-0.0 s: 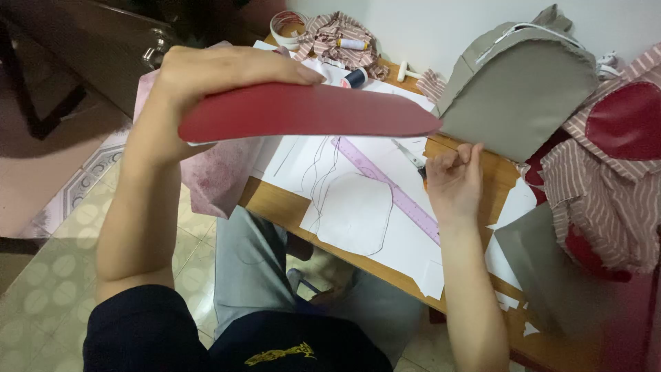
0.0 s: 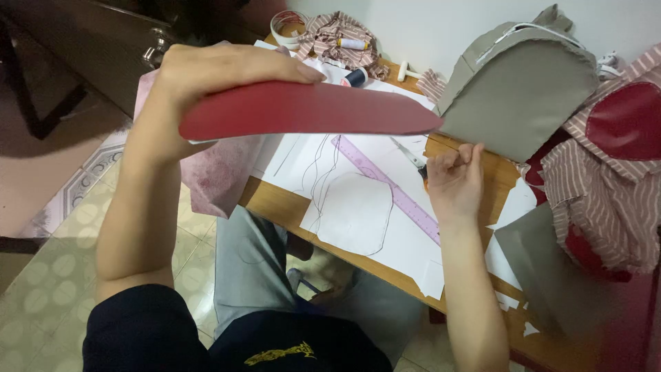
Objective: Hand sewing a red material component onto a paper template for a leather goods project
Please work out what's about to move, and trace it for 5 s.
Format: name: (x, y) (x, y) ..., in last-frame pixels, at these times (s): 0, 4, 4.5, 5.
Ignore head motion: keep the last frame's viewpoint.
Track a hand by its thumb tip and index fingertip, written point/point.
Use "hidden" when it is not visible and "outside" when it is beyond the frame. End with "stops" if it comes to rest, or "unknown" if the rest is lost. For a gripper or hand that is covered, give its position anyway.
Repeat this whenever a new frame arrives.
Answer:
red leather piece with white paper template: (310, 110) hidden (264, 37) (430, 129)
sewing needle with dark thread: (454, 149) hidden hidden (420, 167)
right hand: (483, 145)/(464, 163) (572, 168)/(564, 170) (521, 149)/(499, 143) (432, 166)/(410, 176)

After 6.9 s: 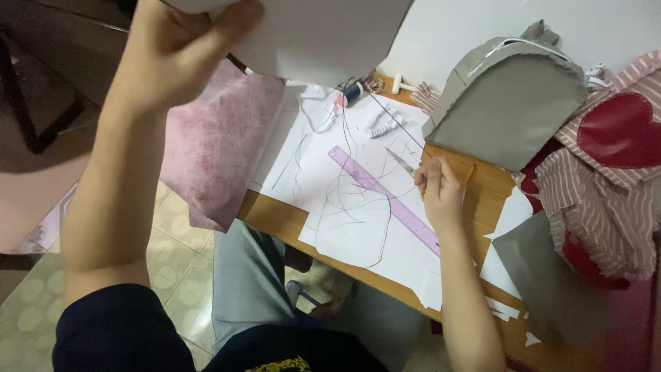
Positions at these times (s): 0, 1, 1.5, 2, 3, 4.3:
red leather piece with white paper template: (310, 31) outside outside (442, 156) (378, 105) outside
sewing needle with dark thread: (426, 153) (488, 150) (487, 144) (430, 186) (422, 165) (441, 156)
left hand: (251, 12)/(256, 14) outside outside (403, 133)/(429, 125) (345, 92)/(360, 76) outside
right hand: (435, 163)/(425, 181) (492, 153)/(474, 171) (498, 155)/(488, 145) (434, 191)/(427, 176) (430, 171)/(422, 172) (453, 165)/(441, 163)

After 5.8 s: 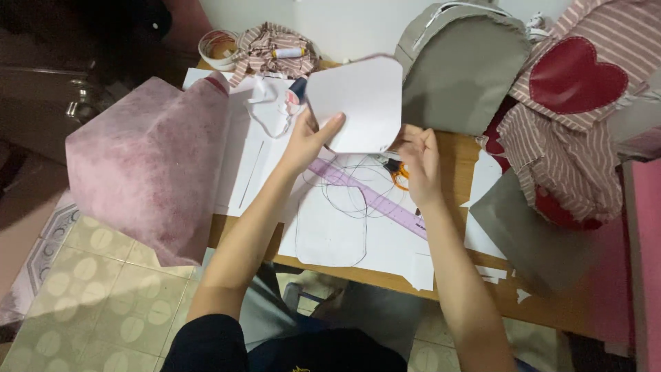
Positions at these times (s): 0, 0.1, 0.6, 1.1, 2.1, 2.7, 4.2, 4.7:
red leather piece with white paper template: (355, 103) (357, 108) (347, 107) (343, 106) (335, 103) (339, 107) (374, 108) (372, 107)
sewing needle with dark thread: (398, 147) (390, 153) (377, 154) (373, 152) (371, 152) (378, 150) (404, 142) (386, 149)
left hand: (343, 113)/(337, 102) (344, 118)/(338, 108) (339, 113)/(333, 111) (333, 111)/(328, 110) (327, 108)/(323, 106) (330, 113)/(326, 110) (372, 156)/(373, 153) (375, 164)/(372, 151)
right hand: (402, 148)/(411, 146) (389, 153)/(414, 153) (381, 154)/(407, 155) (375, 154)/(402, 155) (375, 157)/(400, 158) (382, 153)/(404, 154) (401, 139)/(424, 150) (386, 148)/(414, 155)

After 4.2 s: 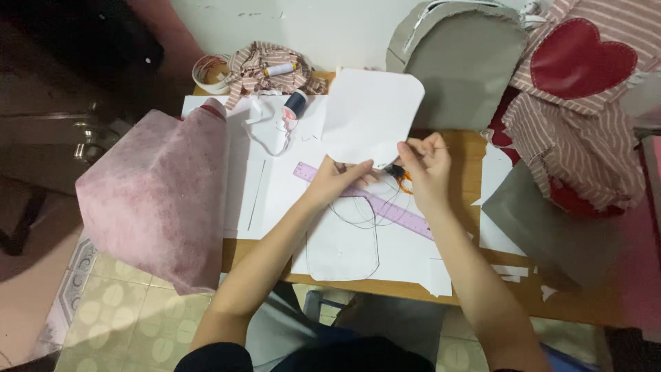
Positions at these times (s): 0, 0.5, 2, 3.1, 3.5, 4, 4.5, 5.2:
red leather piece with white paper template: (370, 116) (368, 115) (380, 121) (383, 149) (339, 115) (328, 111) (331, 111) (341, 111)
sewing needle with dark thread: (405, 147) (386, 155) (451, 149) (455, 146) (413, 155) (390, 146) (398, 165) (373, 166)
left hand: (374, 164)/(374, 160) (378, 171)/(373, 158) (380, 172)/(380, 164) (354, 148)/(354, 141) (326, 124)/(324, 118) (313, 118)/(312, 111) (318, 123)/(315, 115) (323, 121)/(318, 113)
right hand: (401, 143)/(426, 152) (387, 154)/(416, 159) (401, 144)/(430, 154) (415, 140)/(443, 152) (424, 138)/(416, 152) (401, 147)/(392, 154) (405, 155)/(407, 175) (384, 158)/(378, 159)

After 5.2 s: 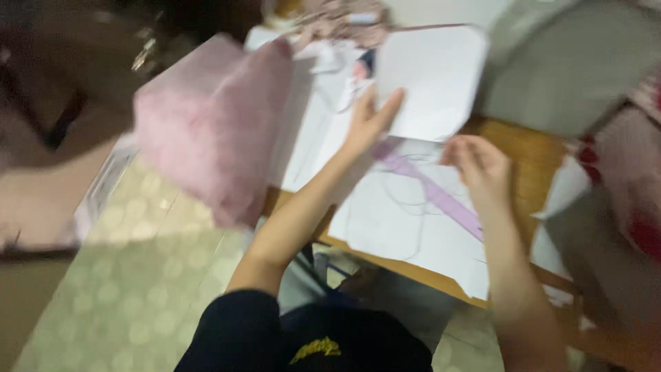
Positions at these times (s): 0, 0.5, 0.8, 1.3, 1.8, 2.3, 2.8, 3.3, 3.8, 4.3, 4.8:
red leather piece with white paper template: (429, 83) (433, 105) (408, 91) (418, 94) (410, 84) (440, 93) (455, 92) (455, 93) (456, 94) (458, 93) (436, 81)
sewing needle with dark thread: (444, 150) (465, 166) (454, 159) (456, 173) (476, 171) (455, 157) (472, 147) (463, 153) (464, 150) (464, 148) (474, 141)
left hand: (407, 88)/(400, 79) (418, 100)/(426, 94) (395, 89)/(404, 71) (398, 99)/(405, 81) (389, 93)/(395, 71) (407, 106)/(411, 89) (426, 100)/(429, 94) (426, 99)/(429, 89) (427, 102)/(428, 95) (439, 98)/(432, 99) (448, 91)/(423, 94)
right hand: (460, 145)/(450, 145) (485, 154)/(474, 156) (475, 152)/(463, 155) (474, 166)/(463, 169) (497, 169)/(493, 164) (464, 160)/(459, 155) (484, 152)/(479, 149) (468, 160)/(467, 171) (470, 155)/(468, 169) (467, 154)/(467, 152) (490, 143)/(489, 146)

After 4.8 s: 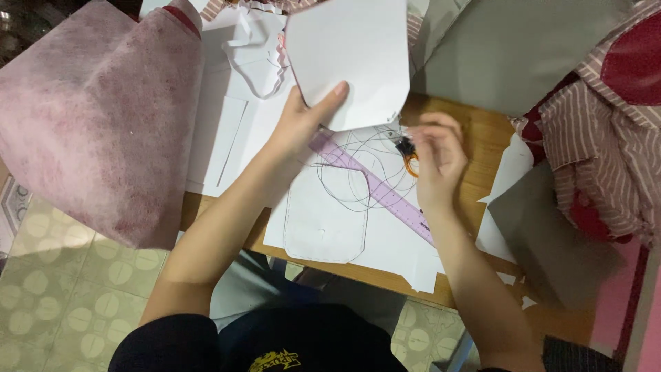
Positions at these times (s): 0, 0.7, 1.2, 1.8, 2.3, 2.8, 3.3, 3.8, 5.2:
red leather piece with white paper template: (349, 62) (367, 82) (382, 137) (363, 99) (362, 79) (366, 163) (357, 166) (366, 153) (372, 170)
sewing needle with dark thread: (403, 130) (414, 139) (404, 132) (411, 134) (410, 137) (402, 145) (385, 147) (407, 130) (444, 150)
left hand: (361, 77)/(341, 76) (367, 98)/(354, 84) (376, 112)/(373, 107) (341, 76)/(341, 70) (326, 72)/(317, 42) (311, 69)/(371, 89) (364, 133)/(372, 119) (362, 121)/(369, 109) (371, 130)/(382, 126)
right hand: (419, 133)/(419, 135) (428, 140)/(423, 137) (407, 140)/(409, 136) (416, 139)/(417, 138) (409, 146)/(409, 146) (410, 150)/(415, 149) (392, 153)/(395, 154) (411, 142)/(415, 141) (495, 131)/(483, 127)

